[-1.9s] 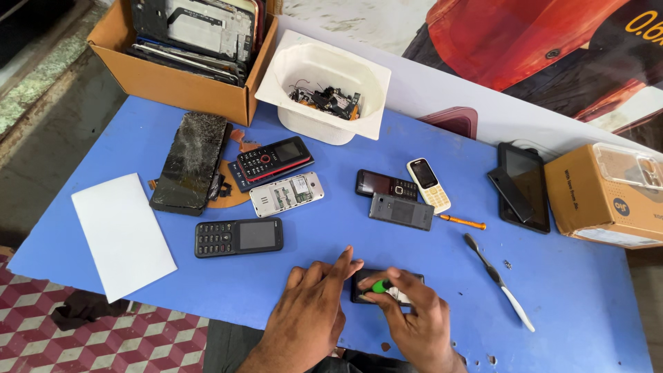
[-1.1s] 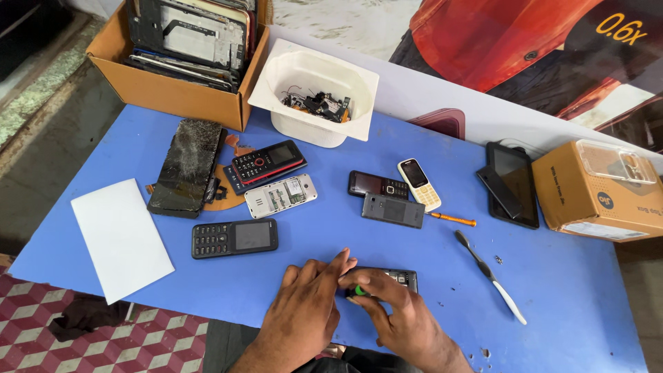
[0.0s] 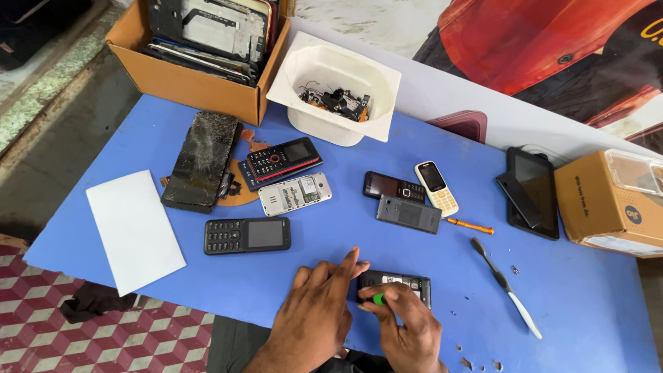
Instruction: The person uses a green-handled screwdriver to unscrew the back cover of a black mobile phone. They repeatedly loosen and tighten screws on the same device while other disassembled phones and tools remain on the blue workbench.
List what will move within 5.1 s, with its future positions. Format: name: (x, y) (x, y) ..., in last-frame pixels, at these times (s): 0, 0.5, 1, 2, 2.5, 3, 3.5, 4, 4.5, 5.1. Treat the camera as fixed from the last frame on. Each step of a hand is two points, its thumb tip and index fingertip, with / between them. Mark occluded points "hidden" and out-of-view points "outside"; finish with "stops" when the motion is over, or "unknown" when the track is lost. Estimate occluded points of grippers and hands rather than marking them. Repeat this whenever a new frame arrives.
green-handled screwdriver: (379, 298) (383, 288) (381, 298) (457, 293) (469, 296) (479, 297) (579, 350) (541, 317) (532, 315) (502, 313)
left hand: (342, 308)/(351, 252) (338, 309)/(351, 250) (332, 301)/(341, 247) (365, 314)/(369, 276) (362, 320)/(370, 288) (355, 313)/(374, 291) (358, 317)/(374, 285) (354, 318)/(354, 264) (356, 318)/(355, 264) (359, 314)/(358, 261)
right hand: (372, 297)/(389, 284) (381, 292)/(391, 269) (378, 299)/(392, 283) (447, 293)/(497, 275) (458, 295)/(510, 282) (468, 296)/(525, 289) (557, 337)/(640, 364) (528, 314)/(587, 313) (522, 311)/(580, 312) (490, 313)/(553, 306)

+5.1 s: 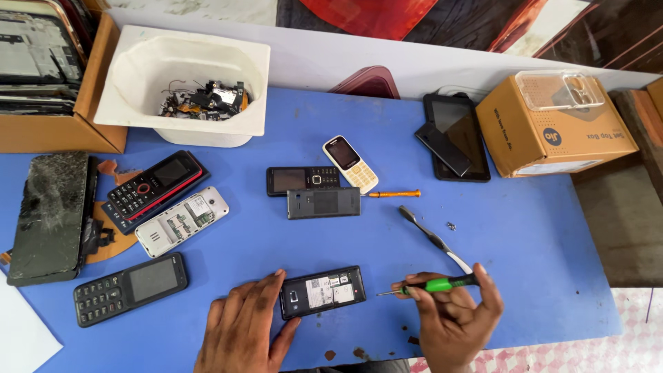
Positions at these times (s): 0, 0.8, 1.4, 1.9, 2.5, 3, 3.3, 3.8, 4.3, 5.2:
green-handled screwdriver: (432, 286) (411, 290) (411, 285) (412, 284) (412, 290) (412, 296) (406, 317) (410, 308) (411, 297) (424, 290)
right hand: (422, 288)/(477, 267) (403, 294)/(451, 269) (403, 286)/(450, 260) (405, 284)/(450, 258) (404, 292)/(451, 270) (399, 295)/(449, 282) (388, 316)/(439, 309) (393, 304)/(440, 301) (399, 292)/(440, 290) (415, 293)/(458, 271)

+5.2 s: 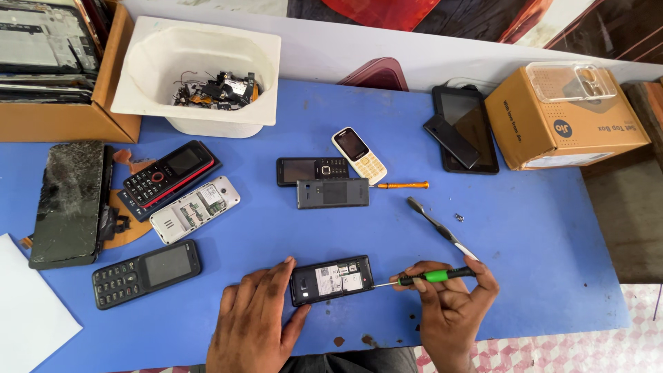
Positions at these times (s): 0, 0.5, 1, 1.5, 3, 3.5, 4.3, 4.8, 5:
green-handled screwdriver: (430, 277) (423, 267) (418, 262) (419, 262) (406, 298) (396, 287) (392, 289) (388, 296) (379, 293)
left hand: (306, 309)/(287, 255) (306, 310)/(287, 256) (307, 309)/(286, 255) (308, 310)/(287, 254) (306, 309)/(286, 259) (308, 309)/(286, 261) (308, 311)/(294, 274) stops
right hand: (421, 280)/(464, 258) (416, 270)/(454, 240) (412, 265)/(445, 233) (412, 266)/(447, 235) (394, 297)/(422, 285) (381, 295)/(404, 273) (374, 290)/(400, 267) (368, 298)/(393, 277) (377, 297)/(386, 285)

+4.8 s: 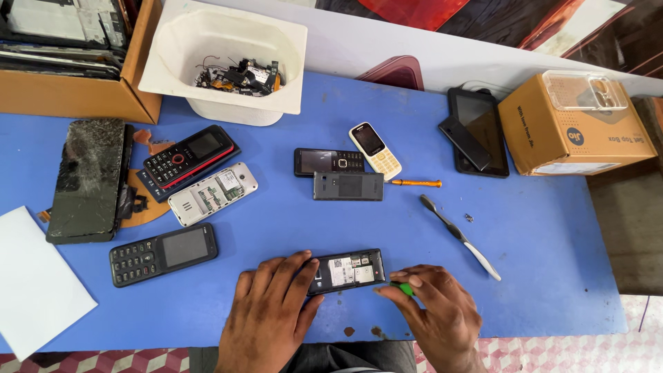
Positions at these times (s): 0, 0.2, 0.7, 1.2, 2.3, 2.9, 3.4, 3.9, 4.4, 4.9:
green-handled screwdriver: (405, 288) (397, 285) (406, 283) (408, 286) (409, 281) (404, 279) (410, 278) (409, 277) (414, 266) (407, 277)
right hand: (383, 290)/(413, 270) (393, 290)/(406, 277) (397, 286)/(412, 264) (385, 284)/(417, 265) (402, 282)/(416, 264) (399, 286)/(406, 265) (405, 279)/(416, 264) (402, 278)/(415, 257) (408, 271)/(419, 253) (398, 276)/(414, 257)

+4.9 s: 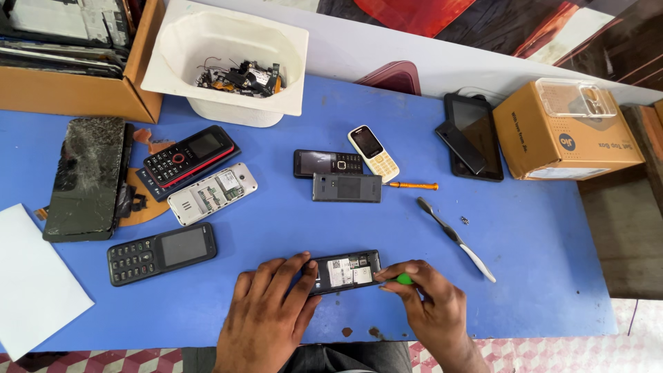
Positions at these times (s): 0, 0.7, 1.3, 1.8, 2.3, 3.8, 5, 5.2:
green-handled screwdriver: (404, 279) (406, 281) (408, 277) (404, 264) (409, 273) (428, 266) (425, 282) (427, 281)
left hand: (318, 302)/(309, 267) (319, 301)/(309, 266) (319, 301)/(310, 266) (319, 302)/(309, 264) (319, 304)/(305, 255) (312, 301)/(328, 269) stops
right hand: (395, 278)/(411, 258) (402, 279)/(410, 265) (398, 277)/(419, 259) (399, 267)/(406, 248) (405, 273)/(420, 253) (414, 267)/(458, 243) (409, 279)/(450, 268) (410, 279)/(451, 267)

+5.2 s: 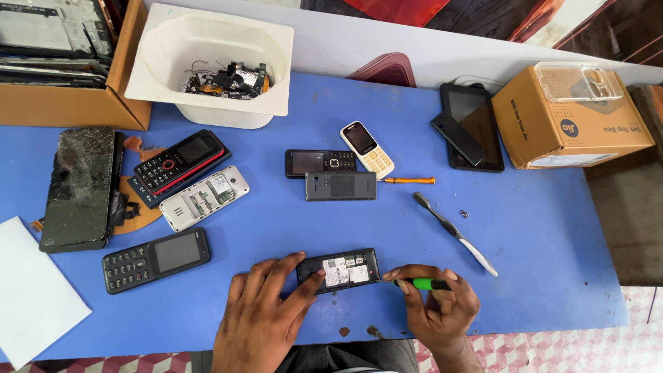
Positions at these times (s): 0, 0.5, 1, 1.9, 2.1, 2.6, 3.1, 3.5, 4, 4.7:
green-handled screwdriver: (422, 283) (403, 282) (398, 279) (401, 273) (456, 264) (467, 247) (438, 249) (434, 247) (426, 244) (404, 241)
left hand: (312, 306)/(320, 275) (310, 305)/(320, 276) (309, 304)/(317, 276) (308, 303)/(318, 275) (308, 306)/(317, 272) (309, 300)/(298, 256) (304, 295)/(304, 261) (291, 301)/(312, 271) (291, 298)/(312, 271) (301, 295)/(313, 266)
right hand: (406, 281)/(446, 268) (390, 285)/(406, 264) (398, 280)/(402, 258) (399, 274)/(417, 250) (440, 268)/(509, 236) (455, 247)/(504, 220) (438, 247)/(462, 235) (437, 246)/(458, 235) (435, 245)/(448, 234) (415, 249)/(426, 236)

